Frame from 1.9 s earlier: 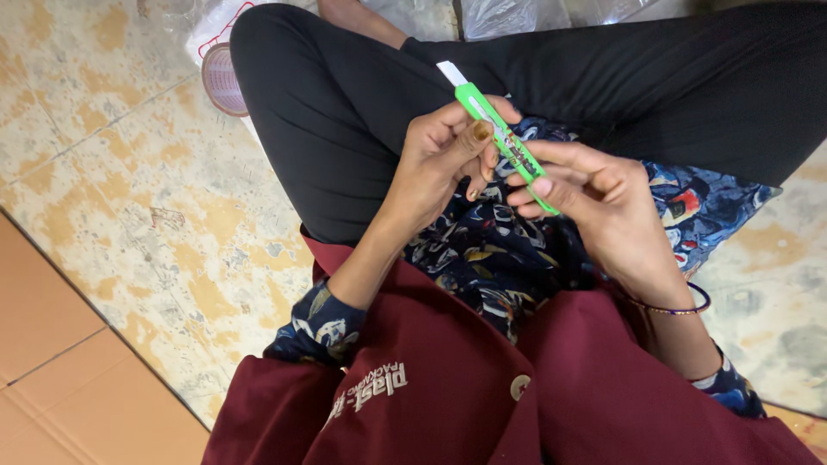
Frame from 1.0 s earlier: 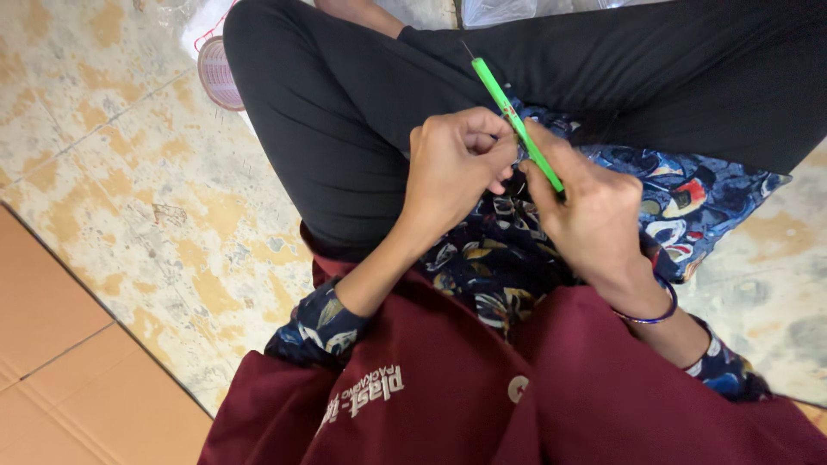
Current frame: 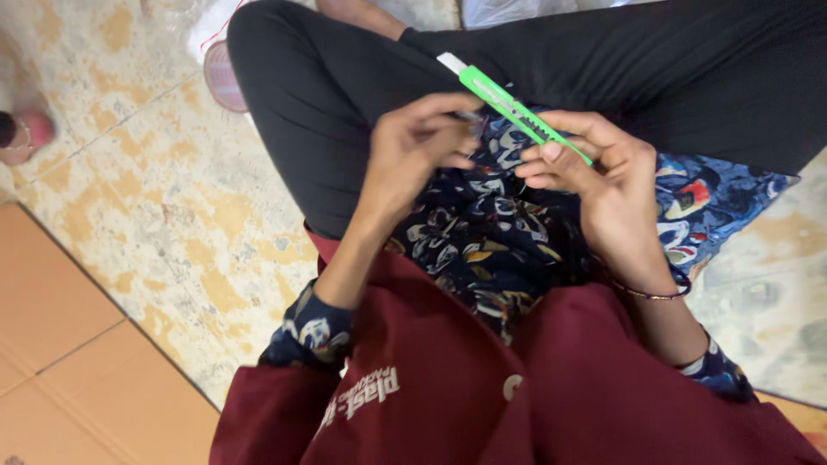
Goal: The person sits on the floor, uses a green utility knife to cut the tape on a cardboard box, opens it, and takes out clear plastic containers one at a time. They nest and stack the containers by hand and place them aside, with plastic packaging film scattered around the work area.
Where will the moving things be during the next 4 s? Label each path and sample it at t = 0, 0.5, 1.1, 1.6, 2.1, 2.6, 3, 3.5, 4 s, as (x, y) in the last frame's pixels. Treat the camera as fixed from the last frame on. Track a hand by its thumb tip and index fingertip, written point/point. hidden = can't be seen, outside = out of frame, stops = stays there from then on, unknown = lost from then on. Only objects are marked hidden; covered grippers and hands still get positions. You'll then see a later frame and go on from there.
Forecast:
green utility knife: (521, 114) (511, 144) (502, 142) (510, 137) (214, 64) (241, 70) stops
left hand: (461, 127)/(472, 110) (501, 133)/(516, 125) (497, 127)/(510, 122) (497, 121)/(513, 112) (199, 38)/(203, 43) (205, 34)/(226, 44) (267, 131)/(267, 117) (234, 188)/(240, 184) (298, 129)/(313, 124)
right hand: (550, 145)/(539, 120) (533, 157)/(518, 159) (530, 173)/(504, 155) (537, 188)/(507, 145) (548, 147)/(511, 107) (529, 139)/(498, 116) (565, 1)/(590, 1) (526, 64)/(571, 50) (557, 103)/(573, 60)

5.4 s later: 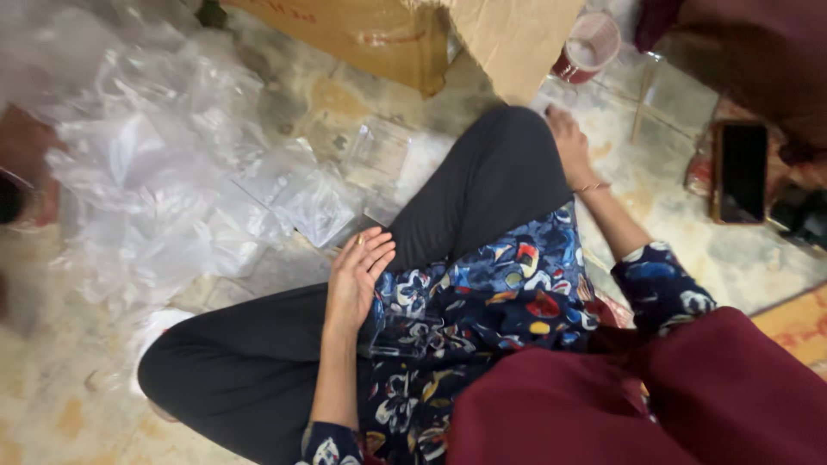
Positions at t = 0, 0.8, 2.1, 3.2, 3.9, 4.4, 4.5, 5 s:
clear plastic container: hidden hidden (360, 142) (682, 168) hidden hidden hidden hidden
clear plastic container: hidden hidden hidden hidden hidden outside (290, 54) (279, 258)
clear plastic container: (403, 329) (403, 329) (403, 329) (403, 329) (403, 329) (396, 327) (394, 326) (387, 324)
left hand: (361, 240)/(376, 231) (385, 221)/(390, 211) (370, 246)/(310, 203) (357, 268)/(342, 236) (379, 245)/(371, 224) (365, 256)/(358, 220) (348, 259)/(329, 208) (261, 275)/(246, 239)
right hand: (531, 139)/(533, 101) (297, 165)/(247, 128) (343, 166)/(354, 126) (664, 160)/(666, 143) outside outside (332, 79)/(346, 80) (375, 337)/(361, 305)

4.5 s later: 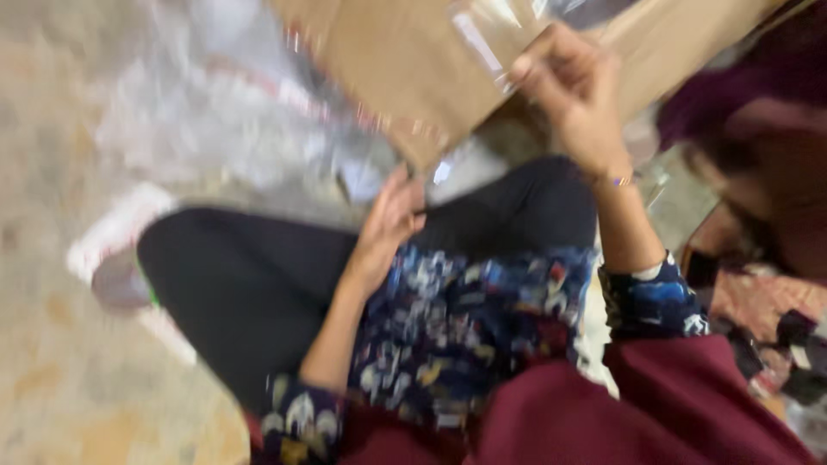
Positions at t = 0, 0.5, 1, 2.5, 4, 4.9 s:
clear plastic container: (495, 41) (346, 196) (378, 215) (488, 157) outside hidden
clear plastic container: (416, 304) (407, 298) (403, 234) hidden hidden hidden
left hand: (412, 222)/(400, 176) (331, 201)/(318, 167) (342, 213)/(360, 184) (372, 197)/(412, 197) (416, 220)/(425, 216) (420, 224)/(413, 190)
right hand: (516, 73)/(519, 79) (403, 299)/(400, 267) (384, 231)/(402, 206) (492, 149)/(492, 124) outside outside

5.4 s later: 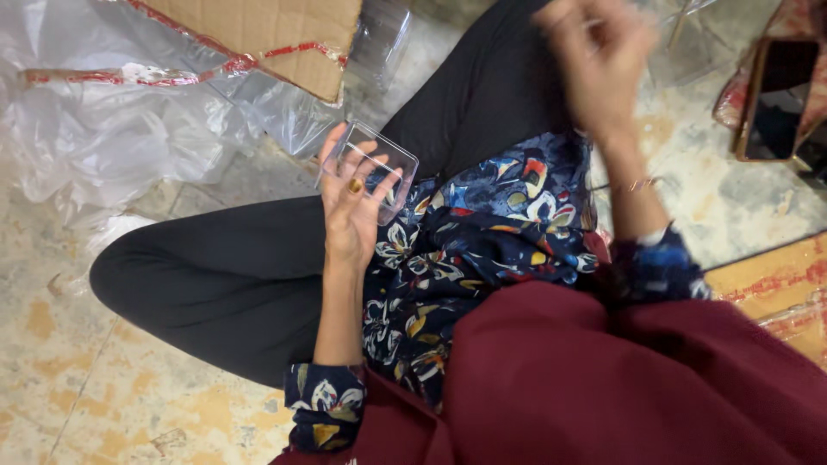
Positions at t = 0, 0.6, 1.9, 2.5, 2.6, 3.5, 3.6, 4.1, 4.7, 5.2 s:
clear plastic container: (685, 45) hidden (409, 146) (407, 153) (408, 151) (406, 155) (404, 156) (402, 168) (401, 174) (383, 171)
clear plastic container: (367, 172) (376, 165) (375, 173) (378, 176) (378, 174) (378, 176) (378, 176) (382, 184) (387, 184) (369, 182)
left hand: (361, 184)/(338, 124) (364, 177)/(349, 124) (403, 191)/(363, 116) (408, 186)/(363, 120) (413, 186)/(367, 122) (412, 182)/(363, 120) (410, 185)/(363, 121) (406, 180)/(365, 130) (399, 178)/(367, 137) (345, 164)/(371, 141)
right hand: (556, 12)/(547, 21) outside (389, 178)/(374, 117) (387, 163)/(376, 107) (388, 167)/(376, 108) (395, 173)/(379, 119) (395, 173)/(377, 119) (388, 171)/(366, 130) (386, 168)/(366, 138) (378, 164)/(350, 132)

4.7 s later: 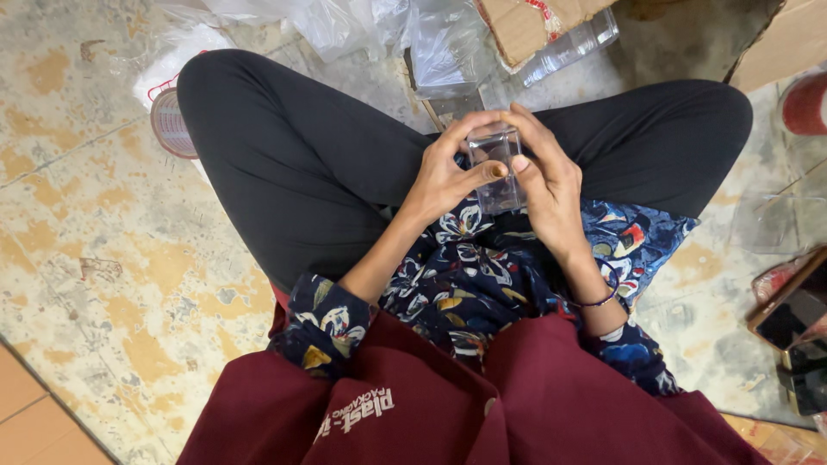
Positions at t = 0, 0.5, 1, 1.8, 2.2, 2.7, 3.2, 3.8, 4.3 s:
clear plastic container: (500, 168) (488, 156) (489, 161) (517, 133) (483, 175) (478, 139) (446, 142) (460, 146) (461, 149)
clear plastic container: (494, 169) (477, 157) (479, 162) (496, 127) (472, 176) (470, 141) (438, 139) (452, 146) (454, 150)
left hand: (506, 171)/(496, 118) (466, 127)/(489, 123) (445, 112)/(498, 128) (472, 156)/(478, 103) (473, 160)/(492, 125) (480, 149)/(482, 92) (449, 152)/(450, 92) (463, 144)/(458, 95) (464, 148)/(464, 101)
right hand: (517, 156)/(510, 118) (518, 147)/(500, 104) (510, 168)/(501, 110) (506, 172)/(545, 113) (496, 182)/(495, 117) (484, 139)/(495, 84) (453, 148)/(467, 95) (467, 132)/(468, 87) (473, 133)/(464, 101)

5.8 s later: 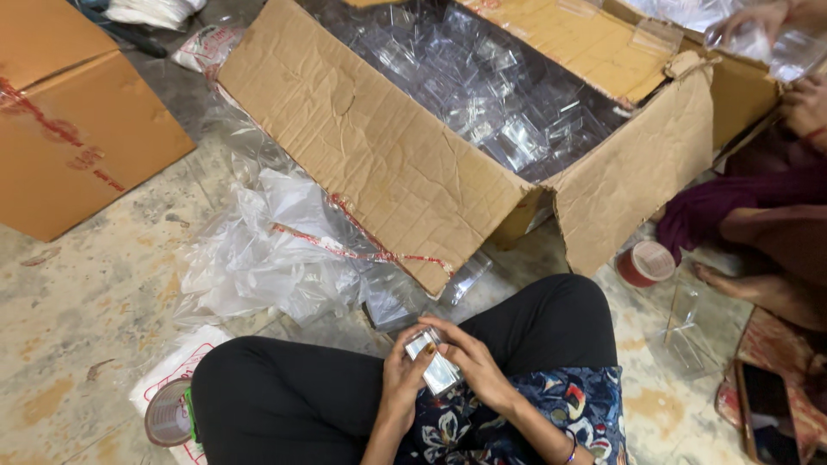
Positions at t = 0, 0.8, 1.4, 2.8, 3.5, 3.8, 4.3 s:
clear plastic container: (432, 364) (436, 367) (437, 366) (437, 360) (415, 365) (419, 371) (422, 370)
left hand: (431, 347)/(427, 327) (437, 352)/(431, 330) (437, 352)/(430, 332) (426, 351)/(424, 323) (418, 351)/(408, 326) (412, 352)/(414, 334) (416, 351)/(415, 336)
right hand: (440, 347)/(423, 322) (447, 353)/(433, 331) (447, 350)/(432, 327) (452, 335)/(447, 304) (422, 361)/(422, 315) (429, 355)/(421, 318) (428, 355)/(419, 322)

